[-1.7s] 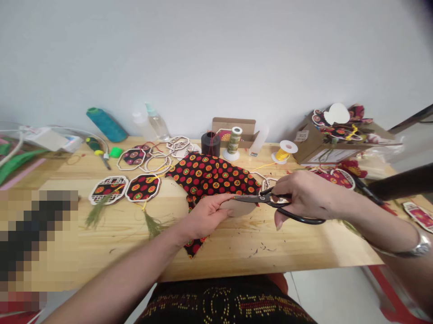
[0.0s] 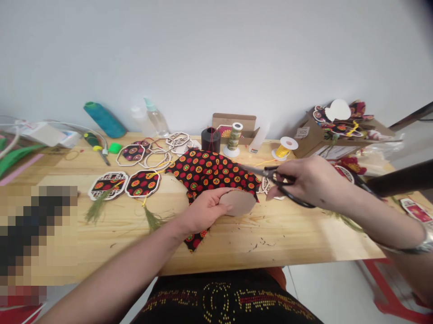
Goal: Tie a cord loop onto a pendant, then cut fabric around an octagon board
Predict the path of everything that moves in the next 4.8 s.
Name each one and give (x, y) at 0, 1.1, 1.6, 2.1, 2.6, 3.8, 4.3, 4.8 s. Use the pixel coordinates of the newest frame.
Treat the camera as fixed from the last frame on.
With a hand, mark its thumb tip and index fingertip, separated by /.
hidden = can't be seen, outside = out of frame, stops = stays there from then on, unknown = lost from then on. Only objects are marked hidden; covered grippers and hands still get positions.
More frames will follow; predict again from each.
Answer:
black-handled scissors: (276, 178) (246, 177) stops
fabric-covered octagon board: (237, 202) (234, 195) (235, 201) (239, 212) (240, 207) (230, 197) stops
left hand: (237, 207)/(245, 193) (235, 199)/(236, 185) (236, 205)/(246, 183) (237, 214)/(247, 181) (237, 211)/(238, 179) (238, 199)/(242, 189) stops
right hand: (263, 189)/(286, 188) (256, 174)/(249, 187) (238, 199)/(249, 205) (236, 208)/(252, 216) (241, 201)/(238, 208) (238, 193)/(230, 189) (238, 192)/(238, 198) (238, 191)/(239, 199)

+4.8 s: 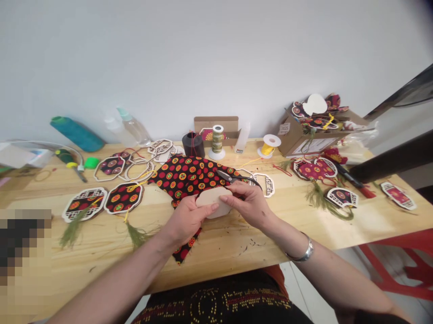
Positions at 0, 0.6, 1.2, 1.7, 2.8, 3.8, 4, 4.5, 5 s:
black-handled scissors: (236, 180) (237, 186) (244, 181) (258, 194) (252, 210) (254, 209) (253, 209) (261, 198) (257, 206)
fabric-covered octagon board: (214, 202) (208, 195) (206, 195) (206, 195) (209, 199) (210, 204) (210, 204) (211, 204) (215, 208)
left hand: (222, 204)/(226, 195) (214, 195)/(216, 185) (213, 196)/(215, 187) (213, 196)/(215, 187) (215, 201)/(218, 192) (216, 207)/(220, 198) (215, 207)/(220, 196) (215, 207)/(220, 196) (220, 213)/(227, 200)
right hand: (221, 197)/(223, 204) (253, 191)/(248, 186) (259, 192)/(250, 186) (257, 209)/(243, 198) (243, 218)/(255, 219) (248, 218)/(246, 223) (245, 218)/(245, 225) (257, 207)/(248, 207) (251, 232)/(256, 216)

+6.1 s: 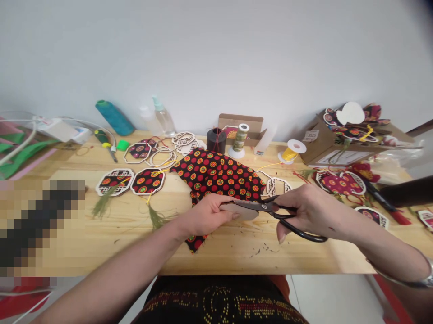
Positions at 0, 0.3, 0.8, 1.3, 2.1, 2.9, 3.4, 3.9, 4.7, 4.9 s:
black-handled scissors: (275, 210) (274, 212) (273, 213) (273, 213) (254, 184) (248, 180) stops
fabric-covered octagon board: (241, 212) (241, 213) (242, 214) (242, 214) (234, 202) (235, 205) (239, 212) (238, 213) (243, 193) (242, 193)
left hand: (242, 217)/(252, 210) (241, 217)/(252, 211) (240, 219)/(254, 213) (242, 220)/(254, 217) (240, 208)/(243, 198) (242, 208)/(246, 183) (244, 213)/(248, 178) (239, 217)/(245, 185) (215, 172)/(239, 189) (216, 169)/(234, 185)
right hand: (274, 231)/(279, 225) (271, 240)/(284, 224) (267, 240)/(281, 223) (266, 233)/(283, 224) (259, 194)/(260, 193) (235, 208)/(232, 192) (238, 209)/(244, 215) (238, 204)/(244, 216) (250, 185)/(246, 183) (249, 183)/(244, 182)

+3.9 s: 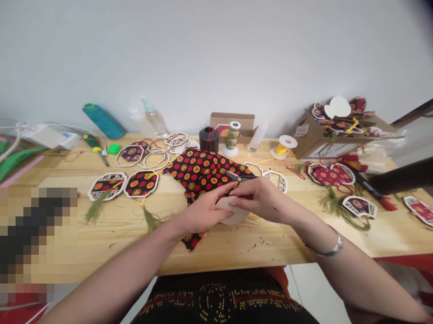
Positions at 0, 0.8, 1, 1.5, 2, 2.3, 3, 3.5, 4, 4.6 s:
black-handled scissors: (240, 178) (240, 178) (240, 178) (240, 178) (240, 178) (240, 178) (240, 178) (240, 178) (253, 182) (279, 177)
fabric-covered octagon board: (233, 210) (237, 190) (235, 189) (227, 196) (227, 195) (227, 194) (226, 194) (221, 187) stops
left hand: (233, 214)/(239, 182) (208, 170)/(232, 186) (208, 168)/(228, 182) (229, 201)/(225, 182) (232, 200)/(234, 183) (233, 199)/(235, 184) (233, 197)/(233, 183) (227, 189)/(224, 174) (228, 190)/(227, 172) (227, 192)/(228, 177)
right hand: (232, 201)/(238, 212) (243, 181)/(239, 180) (242, 180)/(237, 179) (235, 188)/(229, 183) (234, 188)/(231, 185) (234, 188)/(230, 185) (232, 188)/(228, 191) (272, 176)/(265, 176) (258, 194)/(249, 186) (266, 188)/(271, 185)

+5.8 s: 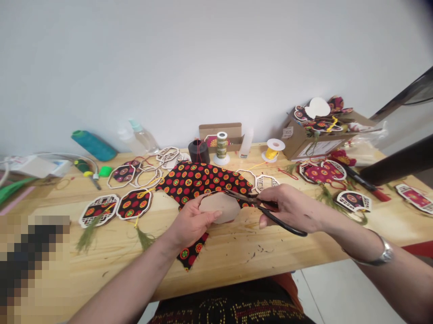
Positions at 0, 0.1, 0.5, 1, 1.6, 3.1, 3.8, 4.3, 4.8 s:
black-handled scissors: (261, 206) (261, 206) (261, 193) (243, 201) (243, 201) (251, 192) (264, 206) stops
left hand: (223, 211)/(224, 197) (223, 212)/(224, 197) (225, 211)/(225, 195) (224, 212)/(227, 197) (226, 215)/(228, 188) (224, 209)/(226, 195) (225, 213)/(226, 203) stops
right hand: (255, 220)/(270, 219) (255, 221)/(271, 220) (253, 200)/(262, 199) (236, 193)/(232, 190) (226, 204)/(236, 213) (265, 206)/(261, 196) (262, 229)/(268, 219) (261, 229)/(260, 222) (262, 228)/(266, 225)

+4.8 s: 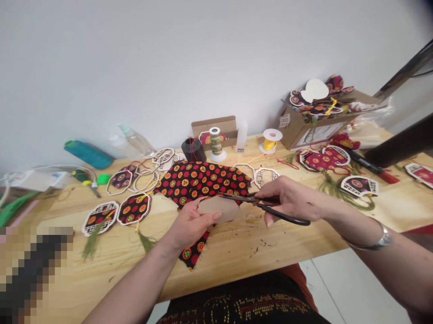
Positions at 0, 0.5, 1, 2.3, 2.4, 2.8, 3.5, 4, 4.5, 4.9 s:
black-handled scissors: (262, 203) (263, 205) (262, 205) (277, 200) (273, 204) (261, 205) (263, 207) (267, 208) stops
fabric-covered octagon board: (219, 209) (219, 210) (219, 209) (220, 209) (220, 209) (221, 210) (223, 212) (225, 215) (226, 219) (227, 220)
left hand: (222, 213)/(224, 203) (221, 214)/(224, 204) (221, 213)/(224, 204) (221, 214)/(222, 200) (221, 213)/(222, 199) (223, 215)/(226, 199) (225, 218)/(229, 201) (226, 221)/(231, 206) (228, 224)/(235, 212) (229, 225)/(237, 215)
right hand: (260, 224)/(265, 220) (261, 225)/(270, 220) (259, 218)/(264, 223) (268, 215)/(267, 209) (268, 223)/(267, 212) (258, 228)/(270, 216) (259, 225)/(266, 222) (262, 225)/(273, 224) (266, 232)/(280, 219) (266, 236)/(275, 215)

